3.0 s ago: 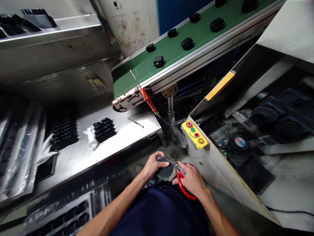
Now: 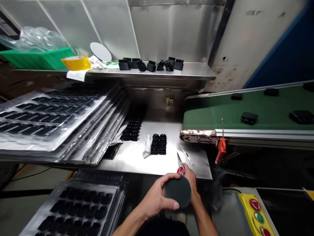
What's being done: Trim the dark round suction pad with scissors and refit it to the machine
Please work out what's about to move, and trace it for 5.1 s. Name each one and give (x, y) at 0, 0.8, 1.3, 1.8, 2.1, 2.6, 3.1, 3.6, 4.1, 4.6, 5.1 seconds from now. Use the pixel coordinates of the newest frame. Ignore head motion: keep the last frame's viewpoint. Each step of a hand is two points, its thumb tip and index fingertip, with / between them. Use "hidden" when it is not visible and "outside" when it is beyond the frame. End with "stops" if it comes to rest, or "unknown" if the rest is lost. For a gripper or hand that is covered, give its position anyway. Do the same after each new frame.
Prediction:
dark round suction pad: (178, 191) (160, 148) (147, 147) (145, 147) (149, 145) (150, 140) (151, 148) (191, 186) (226, 220) (227, 228) (224, 232)
red-handled scissors: (181, 168) (159, 131) (159, 131) (159, 131) (159, 131) (159, 131) (171, 157) (222, 213) outside outside outside
left hand: (180, 213)/(179, 179) (150, 158)/(163, 139) (120, 150)/(151, 133) (117, 147)/(147, 133) (127, 145)/(153, 133) (138, 134)/(155, 133) (149, 144)/(157, 136) (194, 185)/(196, 174) (227, 222)/(228, 213) (230, 231)/(230, 219) (226, 231)/(224, 227)
right hand: (182, 175)/(184, 165) (163, 158)/(174, 142) (153, 160)/(163, 143) (152, 152)/(161, 142) (154, 157)/(166, 141) (175, 149)/(176, 147) (175, 164)/(180, 157) (196, 224)/(207, 198) outside/(232, 215) outside/(231, 227) outside/(229, 231)

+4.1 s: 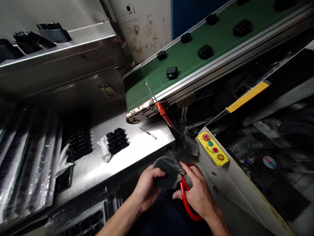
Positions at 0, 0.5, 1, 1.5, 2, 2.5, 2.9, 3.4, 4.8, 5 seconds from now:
dark round suction pad: (166, 173) (168, 178) (167, 182) (167, 183) (166, 183) (165, 186) (163, 186) (161, 184) (293, 160) outside
red-handled scissors: (184, 182) (190, 186) (189, 191) (190, 194) (188, 192) (187, 193) (185, 192) (183, 191) hidden hidden
left hand: (166, 174)/(169, 165) (169, 179)/(172, 169) (168, 180)/(168, 177) (168, 181)/(171, 173) (168, 179)/(168, 170) (168, 182)/(168, 170) (166, 182)/(165, 169) (164, 180)/(164, 174) (308, 159)/(289, 156) outside
right hand: (174, 195)/(181, 162) (180, 199)/(184, 169) (181, 198)/(182, 173) (181, 199)/(183, 174) (181, 200)/(184, 172) (177, 202)/(181, 172) (176, 202)/(181, 172) (177, 198)/(179, 172) (300, 170)/(280, 160) outside

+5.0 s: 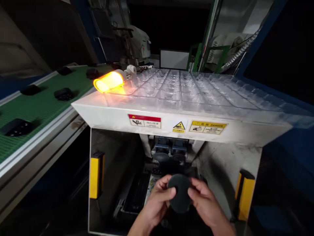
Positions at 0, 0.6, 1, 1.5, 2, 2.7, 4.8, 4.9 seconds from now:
dark round suction pad: (180, 193) (181, 159) stops
left hand: (177, 188)/(177, 184) (177, 155)/(179, 157) (176, 154)/(179, 157) (175, 153)/(177, 157) (175, 153)/(177, 156) (173, 161)/(178, 162) outside outside/(130, 228)
right hand: (190, 189)/(185, 180) (187, 164)/(183, 163) (188, 161)/(187, 161) (187, 160)/(187, 160) (187, 160)/(187, 159) (184, 162)/(180, 163) (171, 222)/(177, 205) (180, 191)/(186, 176)

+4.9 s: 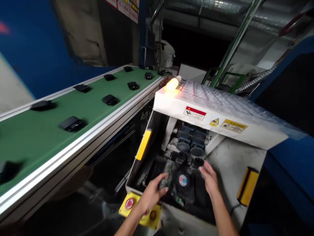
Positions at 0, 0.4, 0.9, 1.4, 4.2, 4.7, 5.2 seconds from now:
black plastic housing: (181, 159) (185, 152) (184, 152) (182, 132) hidden hidden hidden
black plastic housing: (198, 162) (198, 163) (199, 165) (203, 145) hidden hidden hidden
left hand: (167, 190)/(168, 179) (190, 159)/(189, 156) (191, 160)/(189, 158) (188, 139)/(187, 138) unknown
right hand: (201, 168)/(203, 162) (193, 162)/(192, 160) (194, 162)/(193, 161) (202, 146)/(194, 143) unknown

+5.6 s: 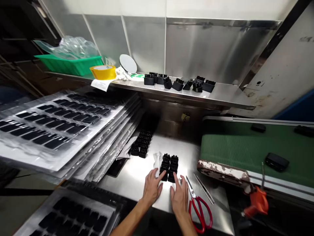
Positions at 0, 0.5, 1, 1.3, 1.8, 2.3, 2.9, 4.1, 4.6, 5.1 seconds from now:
black plastic housing: (164, 176) (164, 183) outside hidden hidden hidden hidden hidden hidden hidden
black plastic housing: (172, 178) (192, 212) hidden hidden hidden hidden hidden hidden hidden hidden
left hand: (159, 181)/(164, 170) (166, 184)/(166, 181) outside unknown
right hand: (174, 185)/(174, 173) (189, 214)/(193, 206) unknown

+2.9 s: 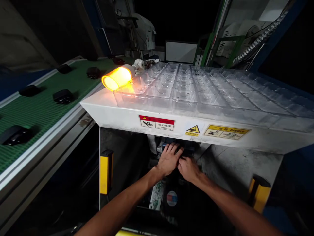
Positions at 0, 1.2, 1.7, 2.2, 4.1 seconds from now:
right hand: (179, 160)/(178, 161) outside unknown

